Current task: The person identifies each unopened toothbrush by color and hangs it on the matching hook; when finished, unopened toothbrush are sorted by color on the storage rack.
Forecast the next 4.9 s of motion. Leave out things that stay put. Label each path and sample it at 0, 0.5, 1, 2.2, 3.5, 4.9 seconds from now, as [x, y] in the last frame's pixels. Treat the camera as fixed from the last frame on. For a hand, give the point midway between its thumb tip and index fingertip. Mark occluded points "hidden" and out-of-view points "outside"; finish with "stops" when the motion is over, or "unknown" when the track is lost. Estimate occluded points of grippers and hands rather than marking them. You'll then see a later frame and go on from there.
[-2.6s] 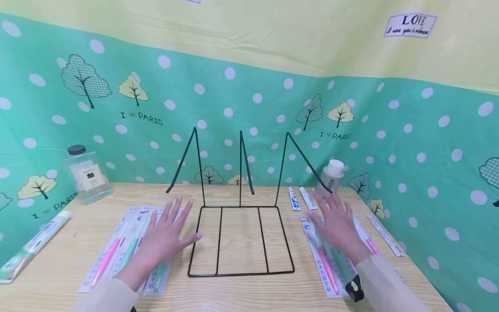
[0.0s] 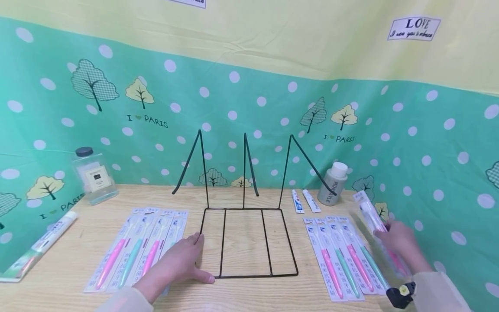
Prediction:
packaged pink toothbrush: [380, 232] [362, 214] [347, 213] [306, 198] [288, 164] [287, 162]
right hand: [379, 235] [359, 217] [346, 219] [304, 200] [291, 168] [361, 247]

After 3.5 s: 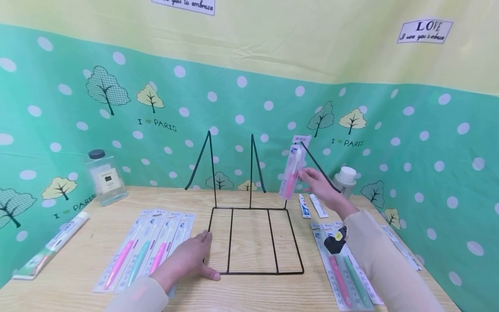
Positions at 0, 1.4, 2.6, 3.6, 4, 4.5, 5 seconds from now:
packaged green toothbrush: hidden [382, 269] [377, 237] [287, 228] [268, 222] [257, 197] [252, 177]
right hand: [298, 171] [370, 254] [370, 230] [290, 234] [270, 225] [257, 195] [251, 174]

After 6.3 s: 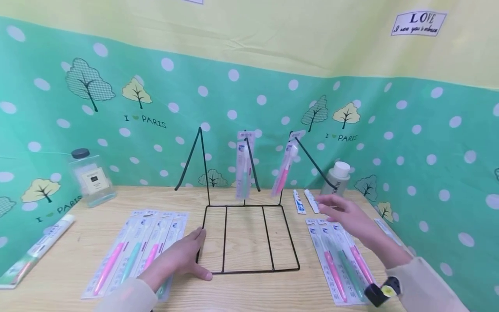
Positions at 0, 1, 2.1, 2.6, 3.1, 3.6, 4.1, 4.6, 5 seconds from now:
packaged pink toothbrush: [358, 257] [357, 258] [344, 222] [322, 218] [304, 194] [293, 178] [290, 171] stops
right hand: [316, 204] [352, 248] [343, 239] [323, 230] [304, 201] [292, 185] [288, 177] [316, 194] [336, 230]

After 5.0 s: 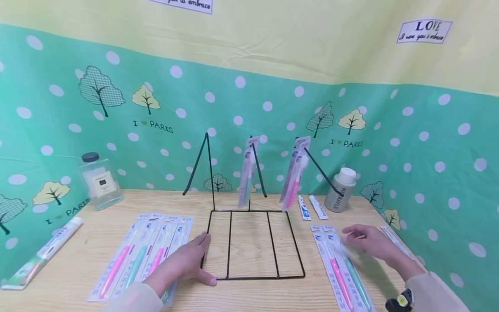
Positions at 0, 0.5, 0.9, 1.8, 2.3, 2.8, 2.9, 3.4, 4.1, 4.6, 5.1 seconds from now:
packaged green toothbrush: [349, 268] [349, 268] [352, 269] [359, 262] [349, 252] [308, 245] [300, 246] [270, 239] [261, 215] [252, 191] [249, 183]
right hand: [342, 237] [343, 256] [343, 258] [355, 253] [346, 243] [309, 246] [301, 247] [274, 242] [260, 212] [251, 190] [248, 179]

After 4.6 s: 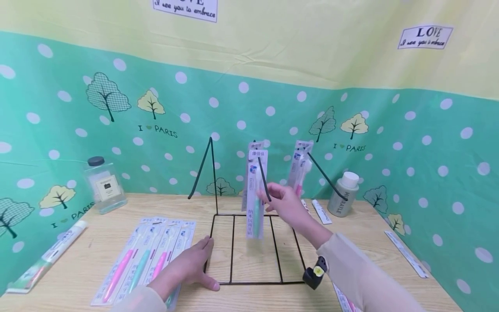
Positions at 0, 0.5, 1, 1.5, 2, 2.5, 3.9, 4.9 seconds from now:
packaged green toothbrush: [256, 194] [253, 186] [254, 179] stops
packaged pink toothbrush: [344, 301] [344, 301] [344, 301] [344, 301] [344, 301] [341, 271] [352, 257] [343, 238]
right hand: [254, 194] [251, 183] [258, 182] [285, 200] [328, 226] [338, 260] [349, 254] [344, 244]

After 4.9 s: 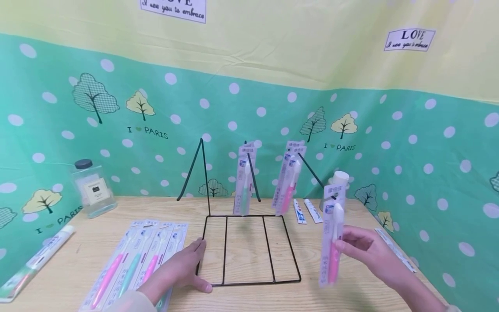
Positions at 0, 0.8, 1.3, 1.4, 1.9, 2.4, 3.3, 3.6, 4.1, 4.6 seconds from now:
packaged pink toothbrush: [332, 236] [303, 203] [295, 190] [294, 190] [292, 186] stops
right hand: [334, 243] [304, 206] [295, 192] [294, 190] [292, 192] [299, 227] [286, 267] stops

